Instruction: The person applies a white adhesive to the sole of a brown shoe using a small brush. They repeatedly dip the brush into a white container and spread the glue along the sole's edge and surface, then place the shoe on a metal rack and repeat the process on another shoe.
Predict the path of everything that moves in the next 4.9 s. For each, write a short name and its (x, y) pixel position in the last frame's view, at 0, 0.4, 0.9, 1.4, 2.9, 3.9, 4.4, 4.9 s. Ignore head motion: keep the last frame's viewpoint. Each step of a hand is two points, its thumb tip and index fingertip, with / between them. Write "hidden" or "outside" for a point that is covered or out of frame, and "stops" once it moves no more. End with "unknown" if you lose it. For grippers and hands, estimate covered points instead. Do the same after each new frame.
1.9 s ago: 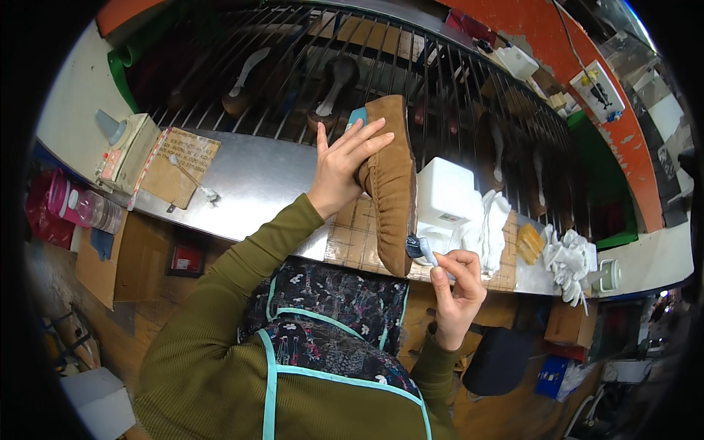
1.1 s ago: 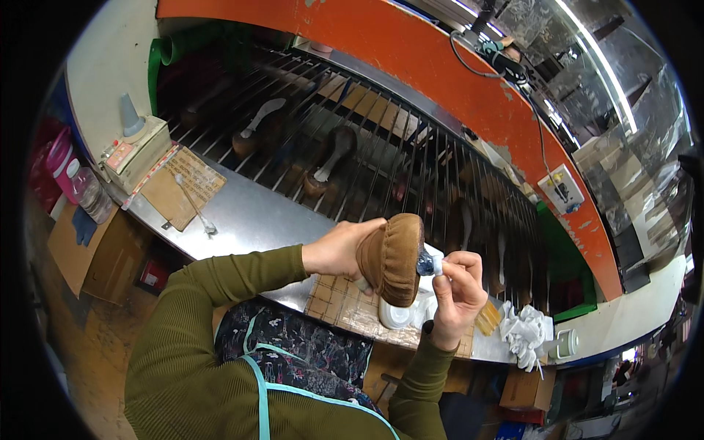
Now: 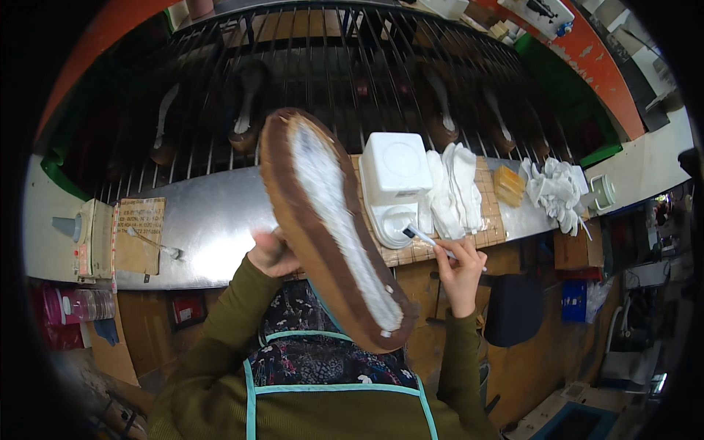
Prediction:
brown suede shoe: (333, 225) (289, 221) (334, 213) (343, 218) (348, 229) (317, 229) (312, 208) (319, 208)
small white-handled glue brush: (438, 245) (430, 238) (420, 219) (372, 204) (393, 231) (360, 216) (369, 255) (380, 252)
left hand: (264, 238)/(321, 196) (220, 187)/(299, 170) (293, 213)/(328, 191) (323, 248)/(332, 188) (323, 192)/(355, 184) (296, 207)/(317, 187) (294, 174)/(311, 163) (298, 146)/(328, 157)
right hand: (438, 249)/(440, 244) (430, 239)/(431, 238) (423, 231)/(426, 224) (380, 215)/(383, 203) (399, 221)/(400, 207) (369, 228)/(372, 214) (374, 261)/(374, 249) (388, 259)/(389, 246)

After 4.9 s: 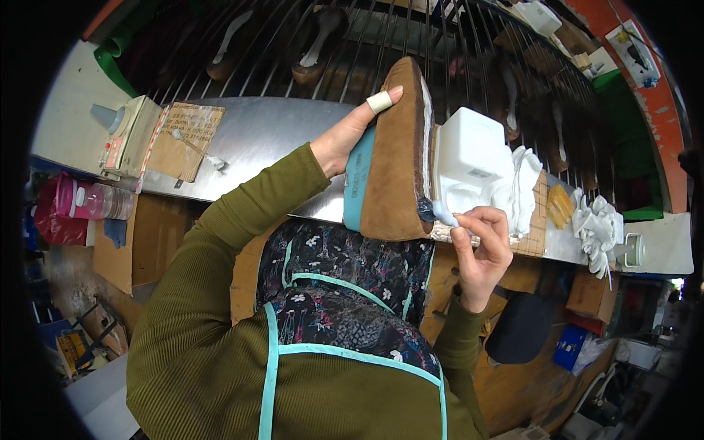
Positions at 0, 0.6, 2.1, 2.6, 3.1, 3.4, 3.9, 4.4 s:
brown suede shoe: (396, 156) (361, 189) (383, 136) (393, 138) (413, 145) (412, 145) (408, 143) (403, 136)
small white-handled glue brush: (447, 217) (399, 201) (481, 221) (481, 226) (471, 85) (419, 178) (433, 121) (443, 131)
left hand: (398, 88)/(416, 111) (371, 136)/(411, 153) (378, 102)/(406, 122) (380, 98)/(409, 119) (385, 99)/(421, 118) (385, 99)/(423, 121) (384, 95)/(421, 118) (381, 90)/(416, 112)
right hand: (451, 227)/(457, 214) (416, 195)/(417, 175) (486, 232)/(490, 228) (489, 232)/(480, 240) (477, 112)/(485, 107) (443, 190)/(449, 177) (449, 144)/(458, 135) (448, 162)/(456, 152)

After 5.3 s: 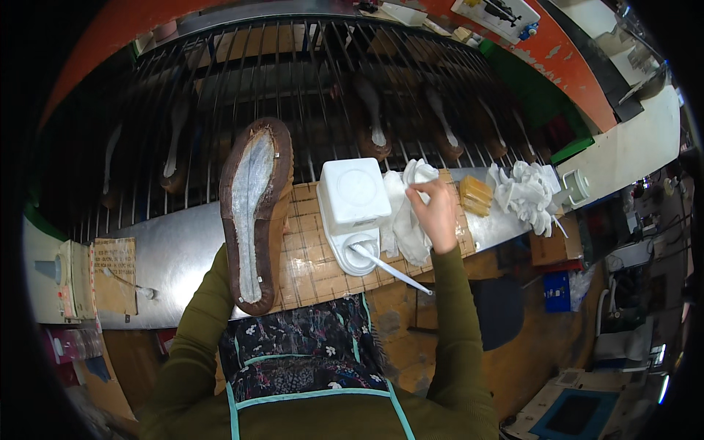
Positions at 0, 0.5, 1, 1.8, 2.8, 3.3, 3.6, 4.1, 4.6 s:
white sole-shaped filler pad: (414, 214) (409, 214) (415, 214) (426, 324) (278, 209) (280, 207) (274, 205) (271, 204) (279, 209)
right hand: (408, 195)/(415, 191) (396, 187)/(403, 186) (395, 217)/(394, 210) (430, 300)/(432, 301) (277, 156)/(287, 148) (280, 143)/(308, 109) (273, 212)/(296, 168) (265, 242)/(294, 199) (370, 267)/(387, 248)

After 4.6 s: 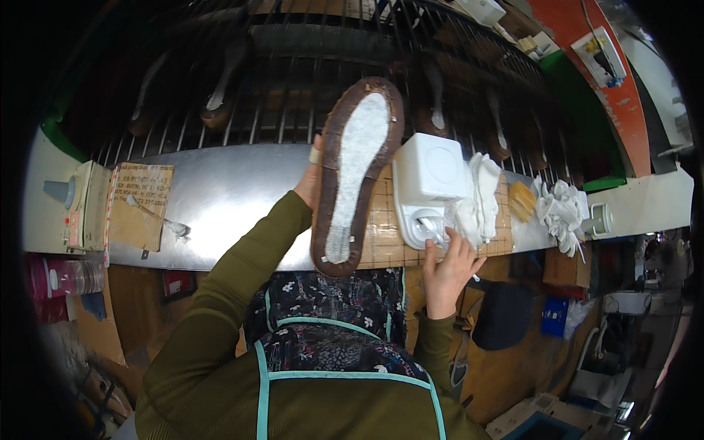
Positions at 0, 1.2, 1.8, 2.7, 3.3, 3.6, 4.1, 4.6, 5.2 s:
brown suede shoe: (353, 174) (411, 246) (368, 247) (399, 242) (334, 185) (321, 94) (311, 73) (305, 61) (305, 61)
brown suede shoe: (433, 99) (433, 99) (433, 99) (433, 99) (433, 99) (433, 99) (433, 99) (420, 93) (381, 150)
small white-handled glue brush: (449, 249) (450, 234) (402, 261) (434, 170) (449, 245) (439, 239) (451, 253) stops
white sole-shaped filler pad: (355, 165) (399, 226) (373, 222) (394, 224) (331, 169) (318, 70) (312, 60) (304, 53) (304, 53)
left hand: (314, 131)/(359, 137) (321, 181)/(364, 179) (315, 171)/(370, 168) (319, 182)/(365, 169) (313, 174)/(326, 159) (287, 92)/(320, 96) (275, 103)/(299, 111) (264, 109)/(295, 104) (340, 172)/(390, 151)
right hand: (429, 243)/(448, 228) (450, 243)/(454, 241) (406, 263)/(417, 252) (438, 187)/(450, 174) (451, 255)/(457, 251) (442, 247)/(449, 238) (506, 214)/(527, 191) (402, 118)/(427, 101) (444, 169)/(452, 84)

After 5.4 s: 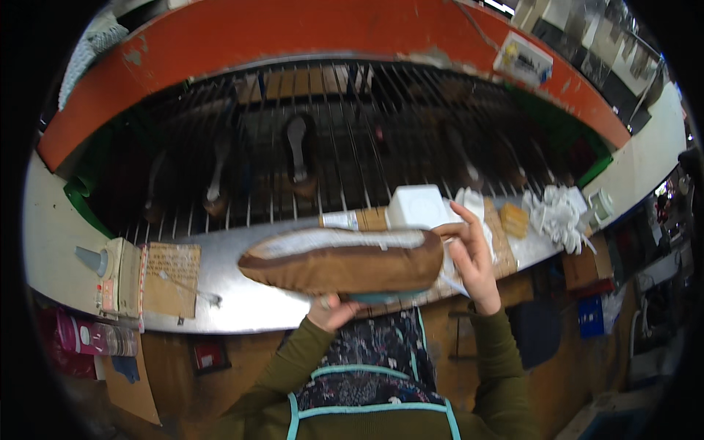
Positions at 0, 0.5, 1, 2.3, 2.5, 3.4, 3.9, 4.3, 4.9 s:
brown suede shoe: (343, 264) (254, 258) (292, 262) (356, 263) (355, 262) (355, 251) (359, 253) (361, 258) (358, 258)
small white-handled glue brush: (455, 286) (444, 276) (446, 277) (383, 198) (393, 180) (397, 271) (397, 235) (401, 287) (405, 284)
left hand: (323, 301)/(350, 264) (297, 262)/(270, 234) (299, 261)/(261, 237) (335, 273)/(334, 248) (338, 268)/(333, 252) (351, 240)/(337, 230) (357, 242)/(343, 230) (356, 243)/(341, 226) (358, 241)/(333, 222)
right hand: (446, 244)/(452, 207) (444, 280)/(447, 274) (452, 277)/(452, 280) (397, 216)/(396, 201) (401, 191)/(402, 175) (403, 277)/(401, 263) (408, 243)/(406, 230) (409, 284)/(405, 273) (414, 286)/(408, 277)

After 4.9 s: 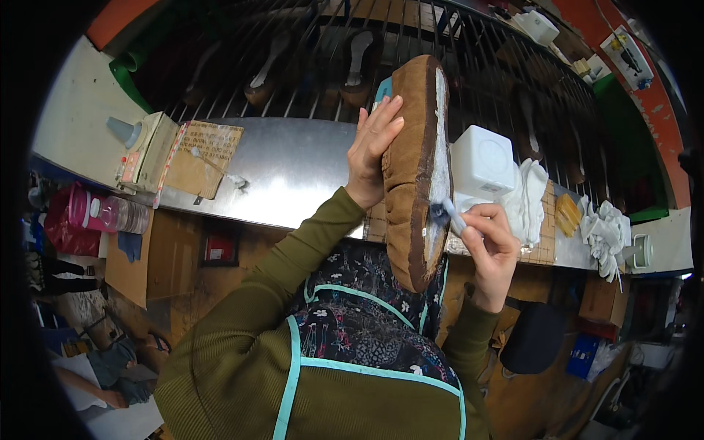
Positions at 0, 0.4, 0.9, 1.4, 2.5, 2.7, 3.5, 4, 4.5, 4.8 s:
brown suede shoe: (416, 174) (407, 162) (406, 167) (401, 167) (424, 156) (430, 152) (420, 192) (370, 172) (374, 178) (409, 188)
small white-handled glue brush: (456, 220) (455, 250) (450, 200) (448, 254) (477, 198) (481, 174) (459, 117) (499, 241) (489, 243) (491, 224)
left hand: (420, 158)/(404, 123) (405, 147)/(396, 120) (400, 152)/(397, 128) (401, 154)/(391, 114) (414, 152)/(408, 96) (424, 162)/(413, 98) (399, 276)/(437, 223) (295, 129)/(371, 115) (325, 119)/(392, 128) (381, 148)/(411, 159)
right hand: (464, 227)/(462, 214) (454, 264)/(457, 250) (456, 218)/(460, 203) (452, 262)/(452, 249) (477, 209)/(480, 192) (478, 182)/(480, 164) (460, 126)/(458, 103) (500, 246)/(503, 243) (494, 243)/(491, 248) (492, 232)/(496, 226)

